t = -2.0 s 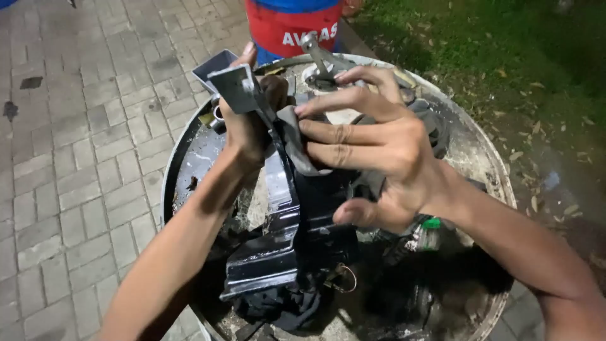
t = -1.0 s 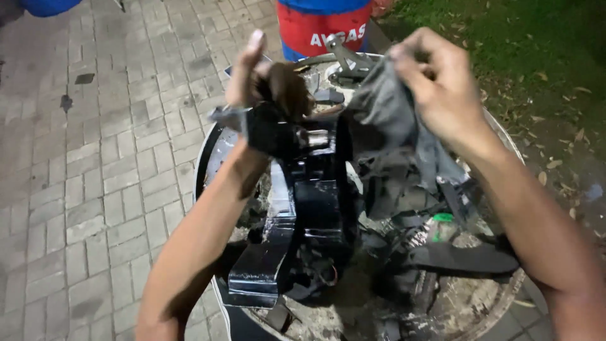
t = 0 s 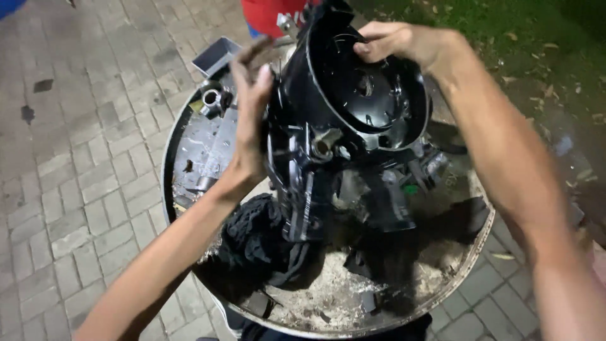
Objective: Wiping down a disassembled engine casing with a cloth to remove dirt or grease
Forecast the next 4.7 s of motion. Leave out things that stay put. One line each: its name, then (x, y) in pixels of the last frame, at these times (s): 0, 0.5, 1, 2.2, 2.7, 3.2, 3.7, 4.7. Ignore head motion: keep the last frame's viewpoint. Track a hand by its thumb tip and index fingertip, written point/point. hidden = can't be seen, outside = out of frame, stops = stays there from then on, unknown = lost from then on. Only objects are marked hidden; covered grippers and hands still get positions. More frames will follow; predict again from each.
black metal engine casing: (346, 118) (342, 153) (327, 150) (302, 158) (304, 156) (305, 166) (308, 165) (312, 156)
gray wiping cloth: (414, 102) (414, 102) (445, 66) (276, 120) (286, 110) (282, 118) (278, 111) (334, 46)
left hand: (264, 80)/(263, 41) (311, 114)/(273, 92) (294, 113)/(263, 100) (252, 107)/(242, 95) (256, 111)/(241, 91) (255, 112)/(244, 98) (261, 111)/(248, 98) (260, 105)/(253, 103)
right hand: (359, 53)/(346, 47) (340, 77)/(331, 75) (443, 4)/(446, 11) (311, 172)/(275, 118) (330, 110)/(286, 100) (314, 138)/(316, 56) (322, 119)/(327, 107) (376, 14)/outside

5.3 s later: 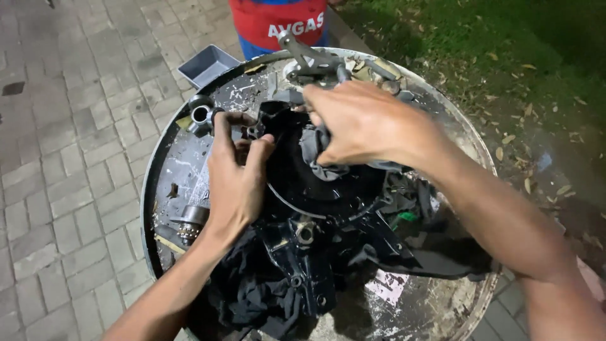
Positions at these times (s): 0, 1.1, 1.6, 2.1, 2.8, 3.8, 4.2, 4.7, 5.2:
black metal engine casing: (320, 194) (318, 193) (316, 204) (314, 206) (314, 214) (305, 215) (300, 212) (313, 208) (311, 207)
gray wiping cloth: (324, 153) (312, 156) (327, 157) (316, 170) (315, 174) (319, 155) (307, 159) (323, 151) (331, 171)
left hand: (265, 134)/(252, 127) (271, 133)/(258, 125) (268, 142)/(252, 132) (261, 145)/(247, 126) (265, 152)/(247, 131) (259, 153)/(239, 137) (256, 153)/(235, 136) (261, 156)/(241, 133) (261, 153)/(242, 132)
right hand: (330, 162)/(326, 124) (339, 153)/(288, 118) (336, 159)/(321, 139) (336, 189)/(330, 178) (328, 200)/(332, 182) (340, 199)/(334, 179) (317, 212)/(328, 192) (336, 194)/(338, 183) (309, 220)/(330, 191)

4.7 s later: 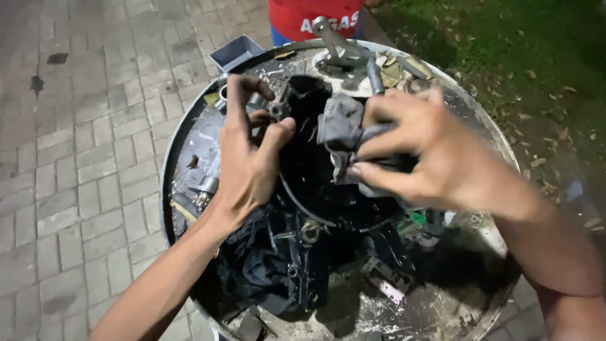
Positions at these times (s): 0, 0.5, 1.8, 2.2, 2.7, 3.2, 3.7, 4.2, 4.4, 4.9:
gray wiping cloth: (346, 133) (352, 153) (353, 148) (359, 143) (360, 139) (369, 135) (420, 126) (401, 113) (376, 130) (348, 134)
right hand: (354, 176)/(357, 167) (323, 196)/(347, 174) (329, 215)/(346, 167) (328, 224)/(346, 169) (322, 203)/(357, 184) (329, 207)/(339, 163) (386, 125)/(404, 119) (418, 93)/(390, 86) (400, 100)/(362, 86) (342, 173)/(349, 152)

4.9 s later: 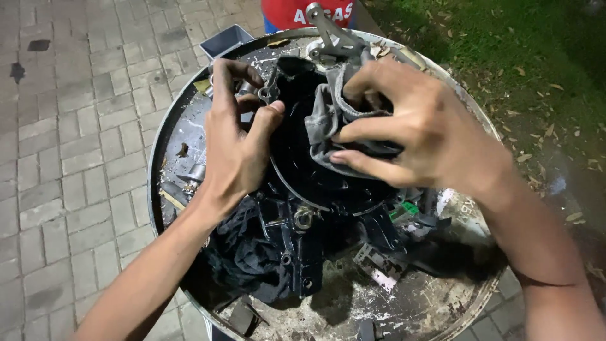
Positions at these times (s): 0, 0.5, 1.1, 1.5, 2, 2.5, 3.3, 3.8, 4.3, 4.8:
black metal engine casing: (324, 169) (322, 164) (329, 161) (331, 154) (328, 128) (361, 87) (376, 98) (394, 117) (385, 125) (374, 103)
gray wiping cloth: (343, 118) (335, 104) (389, 108) (443, 48) (432, 34) outside (450, 4) (474, 45) (417, 52) (406, 28)
left hand: (275, 103)/(256, 83) (271, 99)/(252, 79) (270, 101)/(256, 78) (257, 116)/(233, 74) (230, 170)/(180, 93) (323, 126)/(255, 20) (403, 165)/(333, 55) (419, 166)/(353, 86) (422, 169)/(365, 86) (404, 145)/(337, 52)
right hand: (336, 159)/(344, 137) (330, 144)/(343, 134) (391, 77)/(380, 92) outside (434, 48)/(427, 54) (422, 5)/(443, 15) (486, 154)/(463, 38) (537, 195)/(442, 92) (504, 183)/(421, 82) (449, 140)/(415, 66)

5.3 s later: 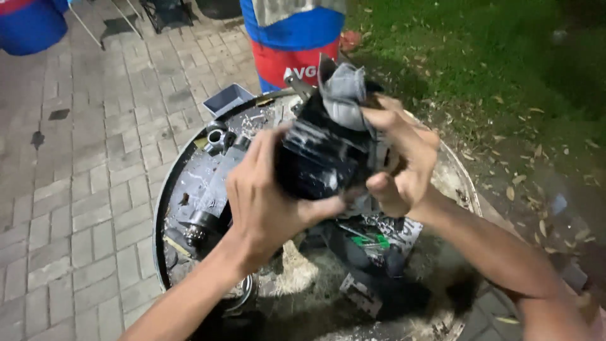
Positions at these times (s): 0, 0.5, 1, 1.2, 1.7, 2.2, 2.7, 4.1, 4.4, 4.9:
black metal engine casing: (324, 152) (324, 149) (327, 126) (323, 129) (331, 139) (306, 152) (304, 148) (303, 145) (305, 154) (303, 154)
gray wiping cloth: (346, 95) (306, 75) (420, 71) (394, 106) (385, 97) (364, 112) (352, 124) (341, 114) (331, 116) (334, 117)
left hand: (350, 191)/(289, 125) (343, 167)/(310, 152) (354, 163)/(323, 153) (362, 194)/(329, 163) (302, 114)/(290, 52) (276, 117)/(266, 87) (264, 119)/(255, 94) (279, 109)/(255, 94) (265, 115)/(255, 92) (263, 115)/(253, 94)
right hand: (373, 160)/(352, 108) (347, 93)/(321, 87) (433, 82)/(426, 90) (349, 152)/(373, 135) (366, 155)/(368, 110) (363, 173)/(359, 116) (361, 177)/(374, 78) (349, 181)/(357, 98) (349, 174)/(372, 63) (355, 155)/(319, 111)

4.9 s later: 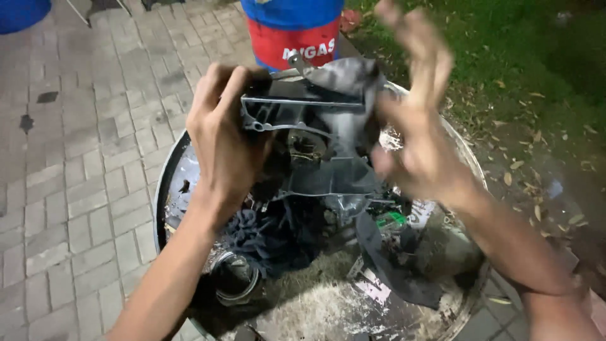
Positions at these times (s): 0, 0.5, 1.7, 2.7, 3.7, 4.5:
black metal engine casing: (312, 140) (308, 130) (312, 134) (307, 129) (310, 133) (310, 127)
gray wiping cloth: (350, 99) (367, 107) (374, 71) (358, 87) (396, 70) (369, 86)
left hand: (270, 97)/(260, 73) (269, 96)/(262, 70) (281, 92)/(264, 74) (285, 91)/(263, 72) (289, 86)/(268, 73) (281, 90)/(266, 72)
right hand: (374, 141)/(331, 93) (357, 166)/(369, 75) (374, 64)/(374, 46) (358, 79)/(361, 58) (413, 51)/(408, 29) (355, 145)/(384, 113)

